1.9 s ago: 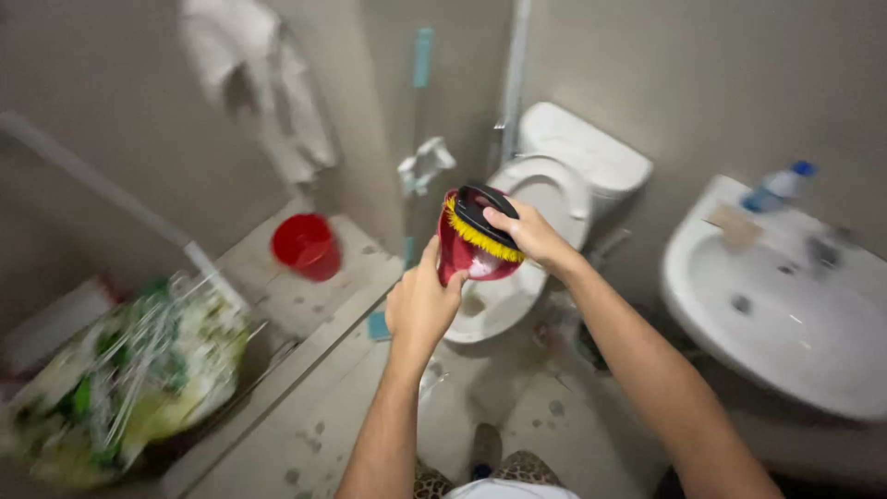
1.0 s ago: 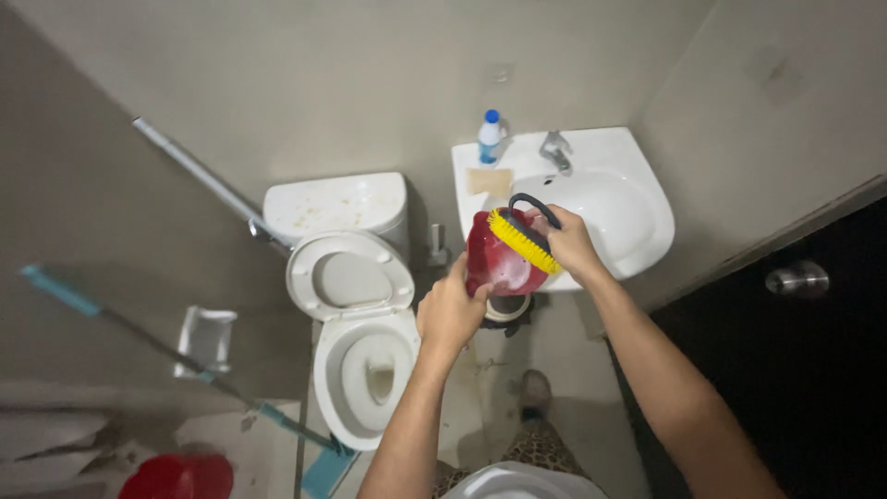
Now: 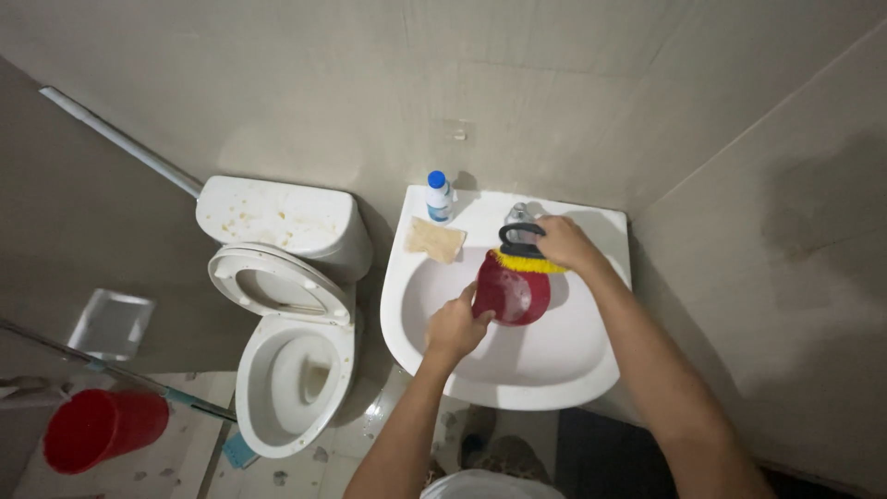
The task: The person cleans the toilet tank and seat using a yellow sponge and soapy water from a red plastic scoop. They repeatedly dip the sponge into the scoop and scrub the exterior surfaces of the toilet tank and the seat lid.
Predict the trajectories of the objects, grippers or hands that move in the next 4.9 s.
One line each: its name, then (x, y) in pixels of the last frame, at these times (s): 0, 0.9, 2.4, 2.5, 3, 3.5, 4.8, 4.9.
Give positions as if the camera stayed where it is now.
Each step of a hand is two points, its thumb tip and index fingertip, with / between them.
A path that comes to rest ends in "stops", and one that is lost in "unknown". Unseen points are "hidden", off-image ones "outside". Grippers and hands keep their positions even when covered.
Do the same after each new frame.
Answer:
red plastic scoop: (513, 290) (499, 291) (455, 317) (445, 321) (315, 338) (193, 404) (178, 371) (183, 364)
yellow scrub brush with black handle: (528, 252) (528, 247) (490, 261) (469, 272) (323, 355) (228, 398) (190, 363) (182, 363)
chrome faucet lever: (520, 213) (514, 221) hidden hidden (436, 311) stops
left hand: (493, 315)/(475, 282) (480, 317)/(464, 285) (435, 352)/(417, 316) (424, 357)/(406, 319) (311, 400)/(279, 360) (197, 467)/(154, 432) (196, 416)/(149, 400) (196, 412)/(151, 401)
right hand: (538, 237)/(535, 227) (534, 232)/(533, 219) (499, 245)/(497, 243) (476, 251)/(483, 251) (337, 371)/(323, 344) (219, 409)/(230, 387) (196, 347)/(193, 337) (225, 302)/(222, 296)

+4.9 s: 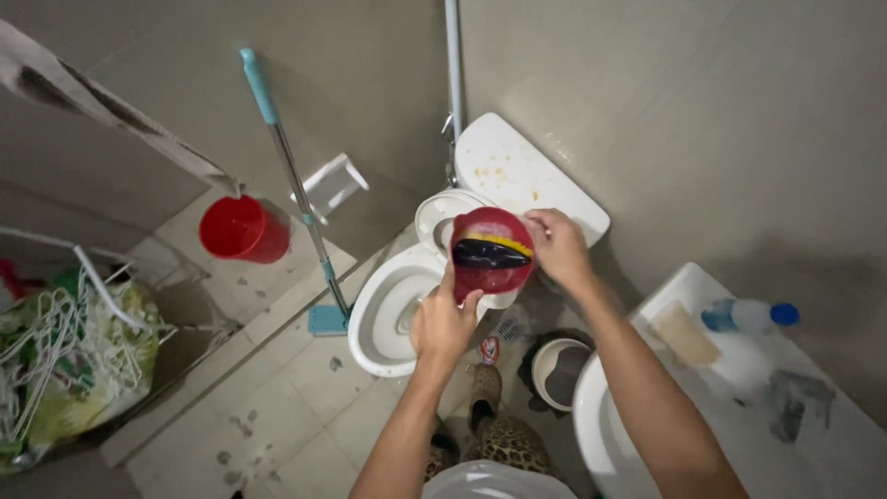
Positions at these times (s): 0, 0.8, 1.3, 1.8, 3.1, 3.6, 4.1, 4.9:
red plastic scoop: (491, 252) (381, 306) (301, 386) (310, 382) (444, 247) (519, 187) (528, 193) (472, 231)
yellow scrub brush with black handle: (491, 251) (386, 305) (303, 388) (311, 384) (447, 255) (551, 195) (571, 182) (529, 216)
white toilet seat and lid: (446, 225) (453, 268) (412, 317) (382, 326) stops
left hand: (480, 295)/(449, 261) (381, 352)/(344, 330) (297, 433)/(269, 410) (306, 422)/(284, 402) (436, 301)/(410, 272) (510, 241)/(489, 203) (517, 238)/(494, 202) (463, 280)/(435, 244)
right hand: (533, 223)/(530, 215) (441, 302)/(452, 283) (371, 389)/(374, 366) (397, 400)/(390, 372) (435, 280)/(428, 249) (508, 205)/(520, 207) (565, 191)/(577, 169) (528, 227)/(538, 212)

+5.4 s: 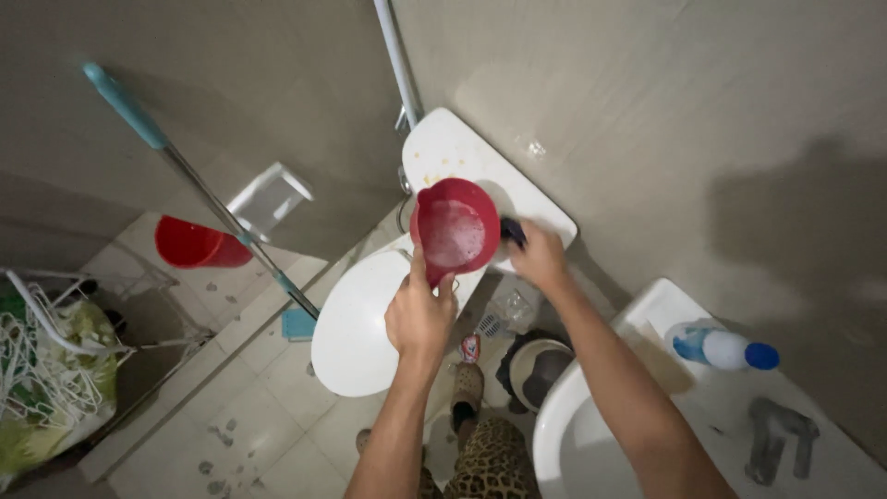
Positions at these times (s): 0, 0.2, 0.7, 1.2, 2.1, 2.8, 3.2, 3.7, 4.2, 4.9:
red plastic scoop: (455, 226) (454, 231) (465, 234) (467, 239) (433, 243) (419, 242) (411, 244) (413, 246) (422, 245) (423, 237)
yellow scrub brush with black handle: (513, 230) (555, 216) (561, 216) (561, 217) (529, 227) (496, 234) (533, 261) (495, 239) (506, 191) (509, 217)
left hand: (449, 280)/(415, 245) (449, 284)/(415, 248) (459, 286)/(427, 254) (460, 290)/(429, 254) (430, 293)/(398, 264) (420, 294)/(381, 268) (415, 295)/(377, 269) (413, 295)/(376, 271) (420, 294)/(385, 264) (421, 288)/(389, 257)
right hand: (513, 238)/(519, 218) (547, 227)/(562, 213) (553, 226)/(567, 212) (554, 225)/(566, 212) (525, 237)/(532, 218) (477, 247)/(468, 224) (526, 280)/(508, 258) (479, 253)/(467, 229) (500, 204)/(513, 192) (503, 230)/(510, 210)

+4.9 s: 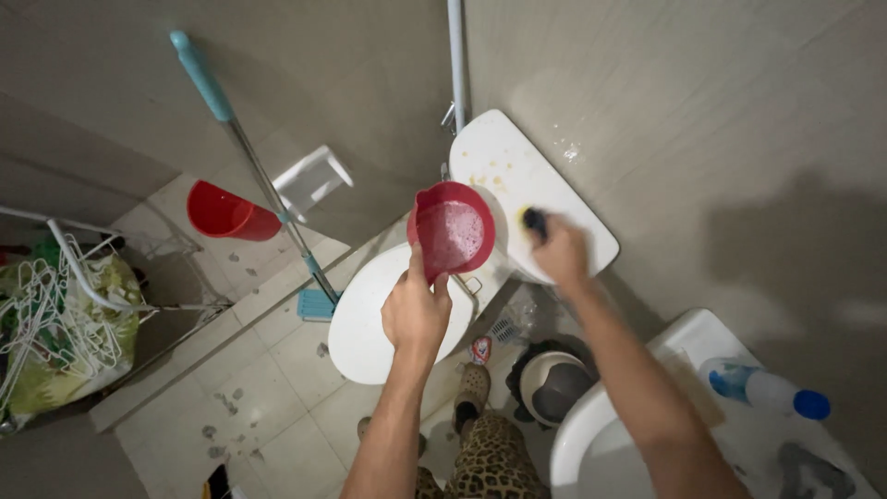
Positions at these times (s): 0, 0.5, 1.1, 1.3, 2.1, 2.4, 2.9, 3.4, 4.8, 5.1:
red plastic scoop: (452, 229) (465, 180) (490, 164) (478, 164) (432, 187) (426, 186) (427, 187) (428, 192) (418, 193) (418, 193)
yellow scrub brush with black handle: (534, 223) (549, 191) (536, 171) (531, 190) (498, 177) (517, 144) (513, 120) (504, 114) (507, 132) (484, 187)
left hand: (442, 278)/(415, 243) (449, 234)/(444, 186) (476, 221)/(474, 170) (471, 211)/(447, 172) (430, 239)/(399, 210) (425, 239)/(394, 208) (425, 237)/(396, 211) (426, 244)/(395, 213) (421, 244)/(390, 217) (421, 243)/(389, 218)
right hand: (526, 235)/(536, 217) (539, 200)/(557, 193) (531, 186)/(547, 174) (525, 203)/(539, 185) (502, 178)/(511, 167) (515, 160)/(525, 148) (513, 138)/(529, 118) (501, 130)/(515, 119) (499, 144)/(514, 136) (484, 191)/(488, 172)

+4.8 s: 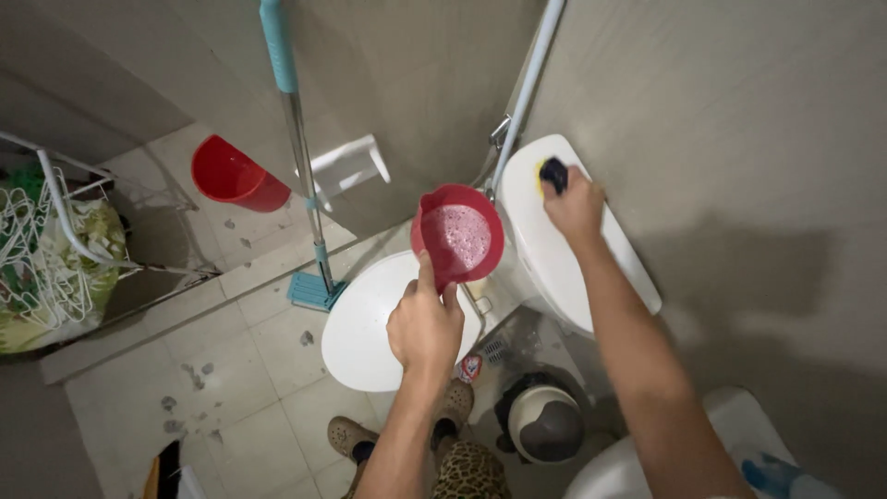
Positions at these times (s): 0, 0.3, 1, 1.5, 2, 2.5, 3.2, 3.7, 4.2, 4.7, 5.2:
red plastic scoop: (457, 233) (457, 233) (456, 242) (450, 238) (445, 239) (452, 245) (472, 272) (482, 306) (516, 295) (515, 281) (514, 269)
yellow scrub brush with black handle: (552, 176) (520, 230) (541, 257) (551, 296) (560, 287) (535, 242) (466, 280) (471, 289) (588, 286) (580, 292) (586, 297)
left hand: (452, 288)/(422, 253) (451, 286)/(421, 253) (451, 293)/(420, 262) (447, 293)/(415, 259) (441, 296)/(410, 262) (445, 300)/(415, 265) (445, 328)/(435, 280) (446, 355)/(439, 305) (490, 336)/(478, 286) (494, 323)/(474, 288) (489, 308)/(473, 272)
right hand: (541, 187)/(558, 182) (519, 235)/(527, 216) (525, 273)/(518, 250) (527, 311)/(525, 295) (537, 305)/(536, 293) (533, 252)/(529, 231) (481, 304)/(468, 266) (464, 310)/(472, 281) (570, 283)/(588, 284) (596, 284)/(595, 283) (596, 294)/(605, 296)

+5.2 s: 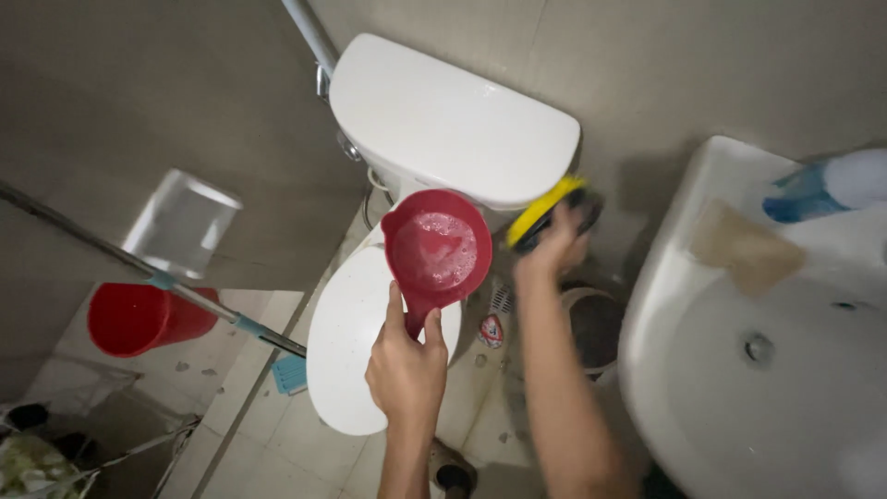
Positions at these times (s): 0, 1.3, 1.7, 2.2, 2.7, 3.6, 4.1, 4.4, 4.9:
red plastic scoop: (437, 248) (443, 262) (435, 274) (425, 275) (410, 280) (380, 292) (365, 290) (369, 295) (357, 296)
yellow scrub brush with black handle: (552, 215) (544, 213) (548, 210) (517, 213) (485, 193) (474, 219) (459, 211) (471, 207) (483, 217)
left hand: (436, 315)/(392, 285) (440, 320)/(402, 292) (434, 330)/(396, 305) (427, 333)/(388, 309) (412, 341)/(374, 322) (388, 349)/(349, 329) (375, 348)/(337, 328) (377, 352)/(342, 332) (368, 352)/(335, 335)
right hand: (560, 204)/(571, 200) (557, 211)/(563, 212) (564, 204)/(559, 202) (511, 242)/(512, 214) (478, 208)/(466, 194) (468, 234)/(453, 218) (452, 229)/(438, 213) (466, 225)/(450, 206) (481, 241)/(461, 219)

